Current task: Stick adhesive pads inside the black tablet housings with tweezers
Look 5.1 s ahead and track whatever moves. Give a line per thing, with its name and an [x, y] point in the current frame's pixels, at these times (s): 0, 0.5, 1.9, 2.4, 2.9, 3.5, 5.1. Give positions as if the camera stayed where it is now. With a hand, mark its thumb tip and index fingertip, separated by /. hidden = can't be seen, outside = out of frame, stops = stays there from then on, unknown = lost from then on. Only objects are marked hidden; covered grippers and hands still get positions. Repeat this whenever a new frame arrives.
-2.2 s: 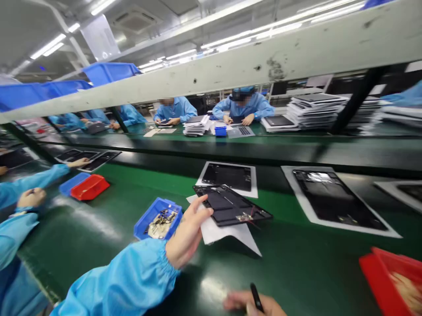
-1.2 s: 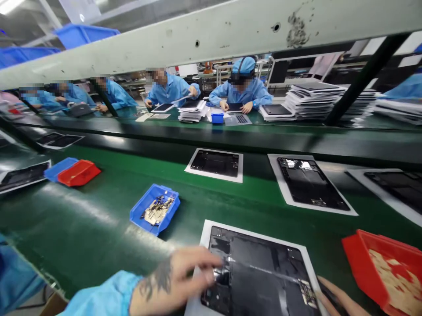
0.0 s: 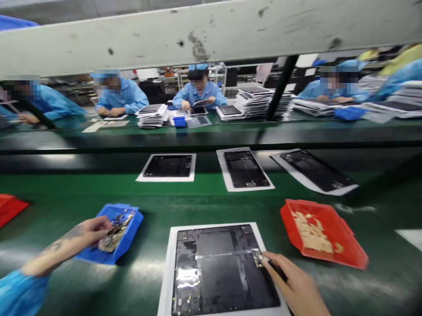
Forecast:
black tweezers: [277, 269] [310, 273] [390, 259] [384, 258] [363, 256] [357, 258] [271, 243]
small adhesive pad with thin wire: [110, 227] [187, 205] [325, 225] [341, 234] [333, 234] [329, 238] [210, 244]
left hand: [112, 226]/[110, 229] [200, 210]/[195, 206] [325, 222]/[316, 227] [334, 229]/[341, 234] [334, 231]/[331, 238] [333, 237]/[326, 246] [208, 237]/[214, 237]
right hand: [268, 265]/[262, 257] [292, 259]/[283, 260] [364, 241]/[355, 249] [359, 240]/[349, 249] [340, 241]/[333, 240] [333, 242]/[320, 246] [250, 241]/[241, 229]

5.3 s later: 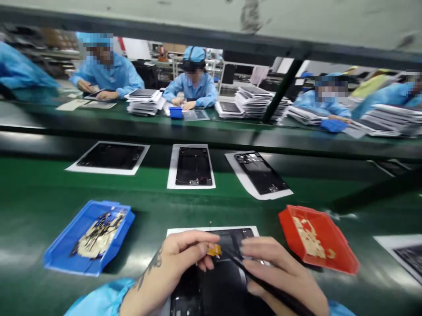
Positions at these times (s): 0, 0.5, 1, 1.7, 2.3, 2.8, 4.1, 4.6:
black tweezers: [270, 288] [244, 289] [222, 243] [208, 212] [207, 215] [206, 218] [205, 221] [213, 224]
small adhesive pad with thin wire: [214, 250] [218, 252] [202, 243] [188, 235] [188, 235] [188, 237] stops
left hand: [211, 245]/[219, 241] [212, 245]/[223, 242] [180, 235]/[194, 223] [180, 245]/[192, 245] [184, 247]/[193, 242] [186, 252]/[192, 247] [185, 249]/[188, 234] [185, 250]/[187, 234]
right hand: [252, 283]/[242, 270] [237, 285]/[227, 282] unknown

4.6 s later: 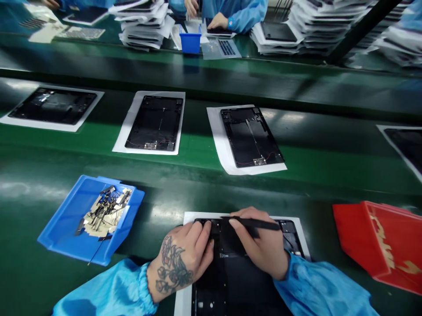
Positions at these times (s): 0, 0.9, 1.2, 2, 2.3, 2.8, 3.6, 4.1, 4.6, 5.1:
black tablet housing with white sheet: [243, 275] [243, 275] [243, 275] [243, 275] [243, 275] [243, 275] [243, 275] [250, 272] [248, 273] [268, 140]
black tweezers: [252, 223] [245, 219] [245, 228] [242, 239] [258, 228] [244, 231] [270, 211] [266, 217] [261, 217] hidden
left hand: [210, 241]/[212, 222] [209, 241]/[211, 222] [211, 242]/[213, 224] [212, 241]/[219, 222] [210, 242]/[221, 221] [208, 242]/[221, 231] [210, 240]/[216, 223] [213, 247]/[215, 225] [187, 236]/[197, 223] [189, 238]/[205, 223]
right hand: [234, 220]/[236, 223] [233, 217]/[233, 217] [231, 225]/[230, 224] [231, 233]/[228, 233] [243, 225]/[245, 223] [227, 229]/[229, 228] [263, 202]/[254, 211] [257, 220]/[256, 214] [257, 218]/[257, 221] [291, 105]/[290, 107]

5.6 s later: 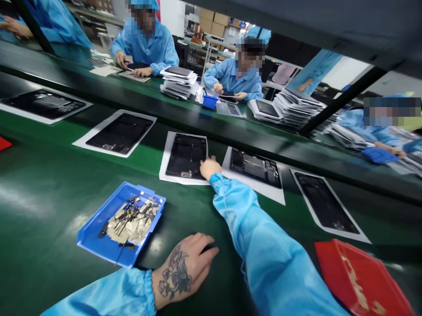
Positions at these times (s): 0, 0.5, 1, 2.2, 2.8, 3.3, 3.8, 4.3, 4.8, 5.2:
black tablet housing with white sheet: [187, 156] [180, 156] [209, 166] [227, 296] [227, 302] stops
black tweezers: hidden hidden [225, 162] [272, 267] outside outside outside outside outside outside
left hand: [207, 261]/[220, 252] [207, 262]/[220, 258] [207, 288]/[222, 281] [130, 214]/[140, 208] [235, 257]/[250, 252] outside outside/[387, 312] outside/[403, 311] outside outside
right hand: [201, 163]/[206, 162] [196, 161]/[200, 160] [226, 172]/[229, 173] [280, 272]/[256, 263] outside outside outside outside outside outside

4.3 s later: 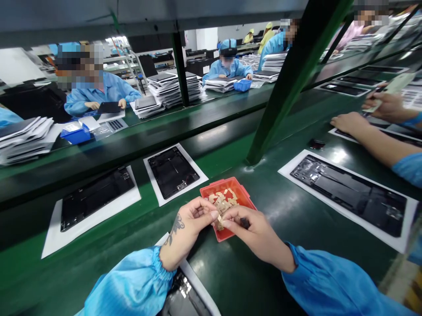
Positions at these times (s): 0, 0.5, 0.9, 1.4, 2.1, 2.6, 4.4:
black tweezers: [243, 223] [244, 224] [243, 222] [252, 214] [243, 221] [243, 223] [154, 238]
small adhesive pad with thin wire: [220, 218] [222, 219] [224, 217] [230, 205] [225, 209] [226, 211] [112, 263]
left hand: [219, 212]/[215, 211] [225, 214]/[219, 214] [226, 218]/[220, 219] [217, 205]/[220, 209] [222, 209]/[225, 214] [224, 213]/[225, 220] [86, 268]/[105, 257]
right hand: [225, 219]/[224, 224] [227, 217]/[225, 225] [228, 216]/[227, 223] [237, 206]/[235, 210] [229, 215]/[228, 218] [230, 217]/[229, 226] [137, 247]/[141, 244]

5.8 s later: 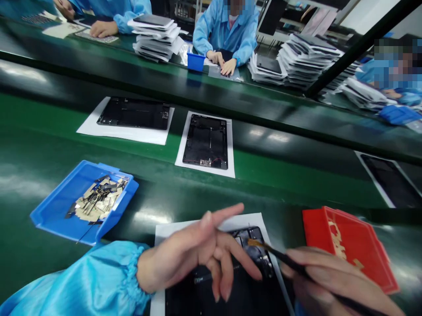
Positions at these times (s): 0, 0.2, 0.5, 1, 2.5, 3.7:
black tablet housing with white sheet: [221, 281] [224, 280] [231, 288] stops
black tweezers: hidden hidden [300, 253] [274, 236] [234, 237] [242, 240]
small adhesive pad with thin wire: hidden hidden [256, 249] [242, 246] [203, 238] [206, 240]
left hand: [217, 220]/[243, 212] [190, 237]/[189, 223] [177, 231]/[172, 233] [195, 230]/[193, 231] [195, 259]/[203, 255] [197, 256]/[201, 239]

